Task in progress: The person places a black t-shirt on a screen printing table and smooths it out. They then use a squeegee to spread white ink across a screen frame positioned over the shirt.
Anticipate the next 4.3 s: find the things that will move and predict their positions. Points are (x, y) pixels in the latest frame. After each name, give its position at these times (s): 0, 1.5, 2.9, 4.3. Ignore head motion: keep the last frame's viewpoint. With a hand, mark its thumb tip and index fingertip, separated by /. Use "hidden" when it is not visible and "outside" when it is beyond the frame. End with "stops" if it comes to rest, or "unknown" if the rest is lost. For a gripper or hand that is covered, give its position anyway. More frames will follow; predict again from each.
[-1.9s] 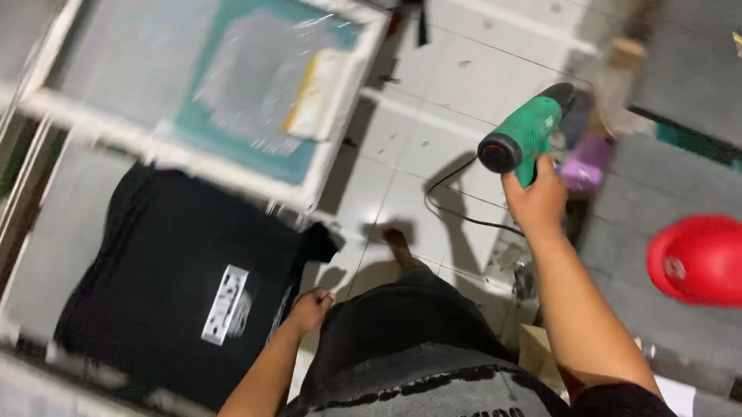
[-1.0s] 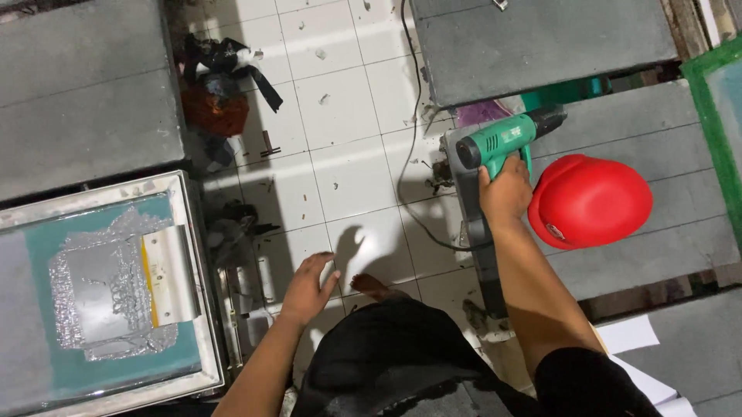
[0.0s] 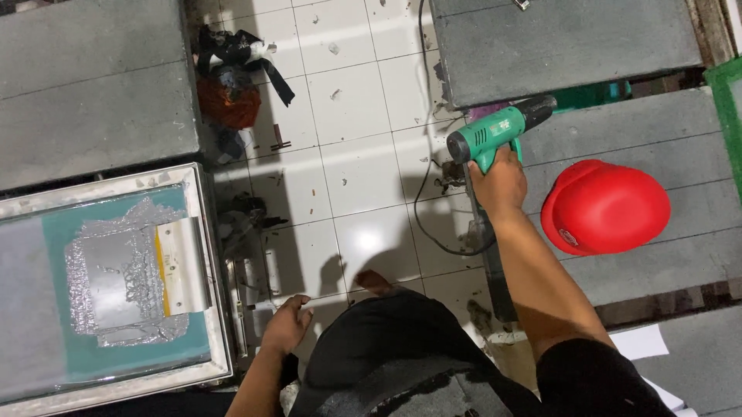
green heat gun: (495, 130) (499, 125) (496, 114) (503, 22)
left hand: (309, 310)/(307, 300) (317, 307)/(315, 299) (309, 319)/(308, 313) (377, 148)/(382, 143)
right hand: (472, 163)/(500, 151) (470, 160)/(498, 149) (472, 143)/(488, 138) (505, 42)/(514, 37)

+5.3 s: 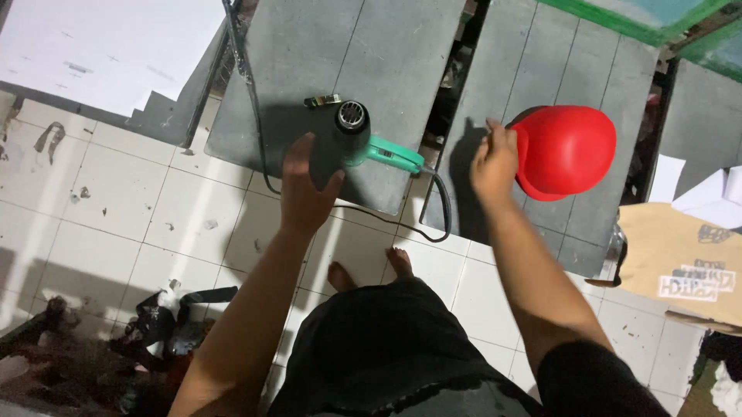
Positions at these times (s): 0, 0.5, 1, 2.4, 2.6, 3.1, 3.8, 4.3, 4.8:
left hand: (339, 174)/(313, 136) (340, 212)/(324, 183) (394, 229)/(391, 209) (530, 231)/(520, 207) (587, 201)/(561, 161) (555, 308)/(530, 284) outside outside outside
right hand: (488, 143)/(489, 121) (473, 156)/(474, 127) (462, 159)/(468, 137) (594, 187)/(596, 184) (613, 173)/(647, 139) (568, 270)/(566, 257) outside outside outside

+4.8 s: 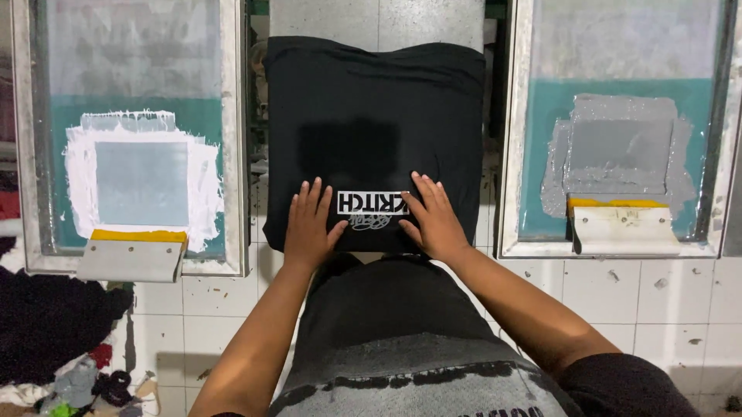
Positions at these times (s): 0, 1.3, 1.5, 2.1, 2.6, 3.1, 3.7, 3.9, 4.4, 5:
black t-shirt with white logo: (374, 145) (365, 151) (365, 151) (365, 146) (365, 146) (367, 141) (364, 144) (365, 147) (362, 151) (370, 173)
left hand: (346, 221)/(331, 188) (337, 226)/(323, 185) (359, 232)/(349, 187) (340, 218)/(322, 176) (342, 208)/(335, 169) (365, 177)/(362, 136) (342, 155)/(340, 120) (325, 171)/(321, 138) (291, 241)/(261, 207) (282, 252)/(285, 248)
right hand: (399, 221)/(401, 192) (394, 232)/(413, 197) (366, 231)/(378, 192) (389, 223)/(405, 186) (379, 215)/(392, 175) (383, 164)/(398, 125) (404, 158)/(420, 124) (416, 173)/(431, 142) (446, 234)/(481, 211) (458, 246)/(456, 252)

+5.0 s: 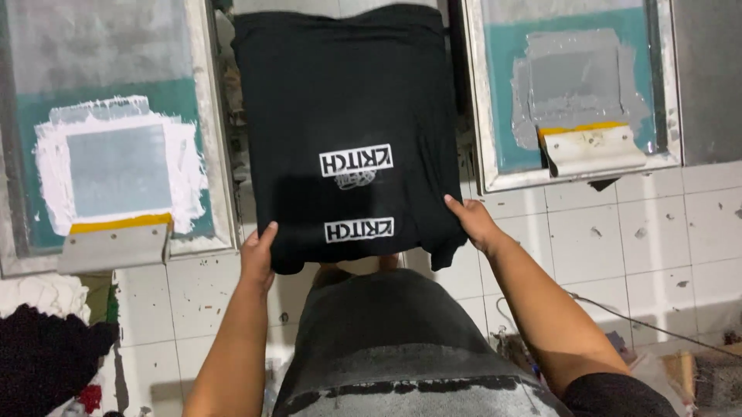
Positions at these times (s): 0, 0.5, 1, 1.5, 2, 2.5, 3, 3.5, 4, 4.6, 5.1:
black t-shirt with white logo: (350, 137) (352, 139) (350, 147) (349, 139) (345, 108) (351, 114) (351, 105) (337, 85) (347, 109) (353, 135) (349, 157)
left hand: (274, 224)/(276, 222) (258, 238)/(260, 234) (259, 249)/(262, 249) (276, 238)/(273, 248) (291, 216)/(290, 209) (292, 71)/(286, 35) (265, 24)/(264, 20) (293, 102)/(280, 77) (286, 202)/(252, 189) (266, 227)/(272, 231) (266, 248)/(270, 244)
right hand: (446, 196)/(444, 206) (462, 212)/(454, 219) (466, 225)/(458, 239) (453, 214)/(451, 227) (418, 200)/(421, 212) (423, 69)/(426, 59) (431, 15)/(432, 10) (420, 123)/(434, 87) (434, 182)/(440, 184) (450, 198)/(446, 210) (458, 225)/(454, 241)

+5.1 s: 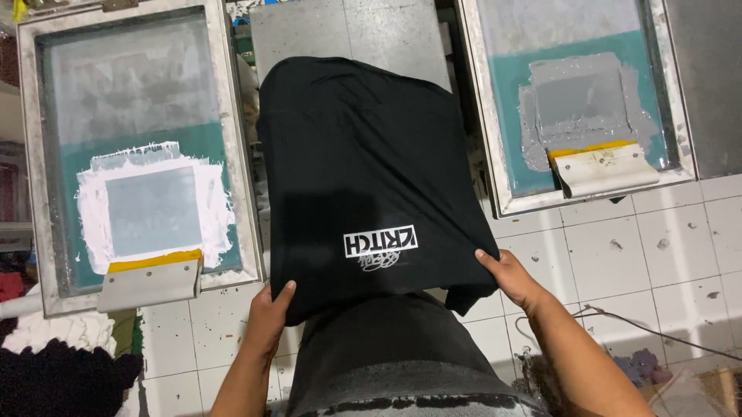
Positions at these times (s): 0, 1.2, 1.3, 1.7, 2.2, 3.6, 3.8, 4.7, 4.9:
black t-shirt with white logo: (369, 191) (374, 201) (375, 196) (369, 174) (363, 166) (369, 167) (371, 171) (369, 162) (365, 164)
left hand: (294, 282)/(296, 277) (321, 258)/(316, 246) (326, 217)/(318, 194) (277, 145)/(274, 142) (285, 133)/(273, 126) (262, 128)/(254, 107) (266, 134)/(256, 109) (365, 173)/(352, 134) (343, 163)/(330, 130)
right hand: (477, 250)/(474, 266) (453, 219)/(455, 221) (440, 185)/(442, 182) (450, 110)/(448, 115) (446, 112)/(449, 97) (459, 92)/(452, 95) (454, 92)/(451, 92) (380, 169)/(386, 135) (402, 160)/(411, 128)

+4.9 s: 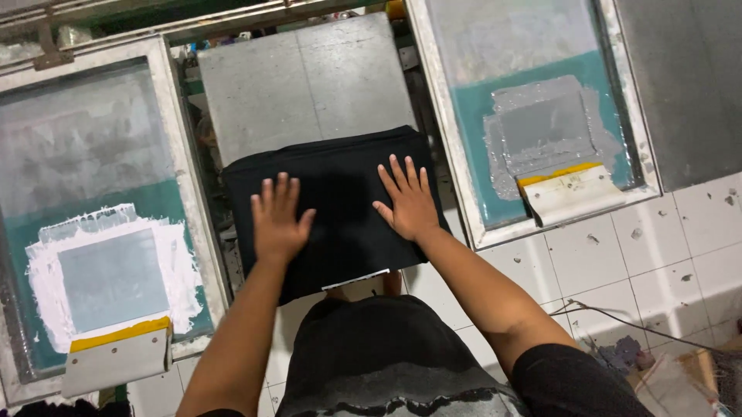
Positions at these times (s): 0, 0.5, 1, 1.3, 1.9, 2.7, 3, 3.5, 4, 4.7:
screen frame with gray ink: (527, 87) (527, 87) (527, 87) (527, 87) (527, 87) (528, 82) (532, 79) (505, 103) (386, 150) (325, 170)
left hand: (313, 211)/(296, 179) (364, 227)/(345, 197) (298, 207)/(273, 185) (296, 210)/(272, 187) (394, 220)/(390, 193) (497, 203)/(472, 215) (493, 207)/(477, 220) (443, 244)/(437, 252) (308, 298)/(314, 304) (234, 302)/(243, 306)
right hand: (373, 203)/(380, 168) (466, 254)/(459, 247) (442, 262)/(435, 259) (402, 265)/(400, 233) (622, 231)/(622, 228) (662, 164)/(649, 184) (671, 154)/(650, 183) (673, 176)/(652, 207) (554, 222)/(544, 254) (479, 250)/(466, 271)

